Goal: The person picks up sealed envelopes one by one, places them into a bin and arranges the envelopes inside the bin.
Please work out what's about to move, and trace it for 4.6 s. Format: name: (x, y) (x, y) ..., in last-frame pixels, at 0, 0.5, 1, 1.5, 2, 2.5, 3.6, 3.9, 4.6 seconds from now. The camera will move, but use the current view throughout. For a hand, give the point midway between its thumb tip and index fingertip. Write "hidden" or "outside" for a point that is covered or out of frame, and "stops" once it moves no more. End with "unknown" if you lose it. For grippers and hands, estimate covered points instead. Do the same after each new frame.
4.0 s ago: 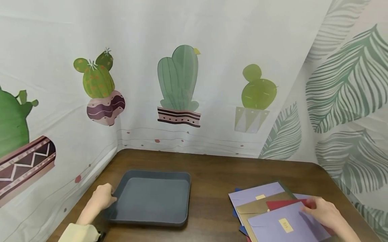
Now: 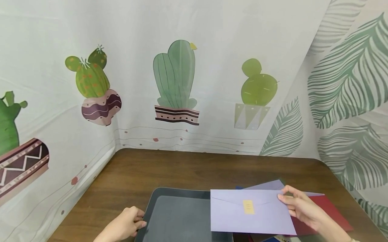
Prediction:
lavender envelope with gold sticker: hidden (237, 215) (228, 217) (215, 218) (206, 219) (197, 222) (189, 222) stops

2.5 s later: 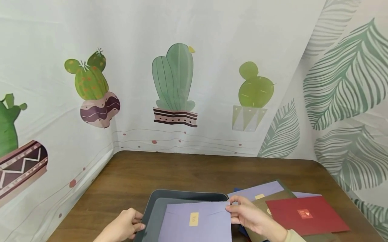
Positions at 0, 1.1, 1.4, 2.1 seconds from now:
lavender envelope with gold sticker: (195, 223) (188, 224) stops
right hand: (222, 204) (216, 206) (218, 203) (239, 200)

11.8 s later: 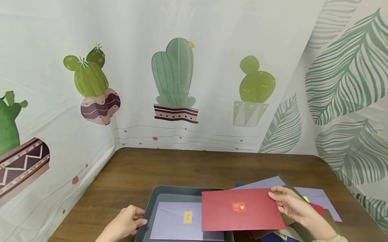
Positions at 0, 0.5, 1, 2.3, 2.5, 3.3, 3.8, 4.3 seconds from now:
red envelope with heart sticker: hidden (235, 211) (229, 212) (216, 214) (215, 214) (209, 214) (204, 213) (195, 214)

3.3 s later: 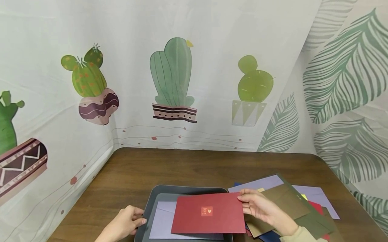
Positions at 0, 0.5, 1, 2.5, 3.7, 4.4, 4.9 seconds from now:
red envelope with heart sticker: (209, 213) (203, 213) (195, 213) (191, 213) (187, 215) stops
gold envelope with round seal: (277, 203) (277, 203) (277, 203) (277, 203) (277, 203) (269, 209) (270, 209)
right hand: (234, 196) (227, 196) (220, 198) (219, 194) (261, 186) (276, 185) (276, 186)

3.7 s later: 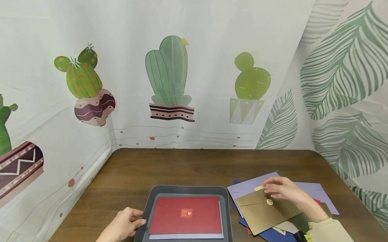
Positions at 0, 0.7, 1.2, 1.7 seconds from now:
right hand: (260, 184) (275, 183) (275, 183) (276, 186)

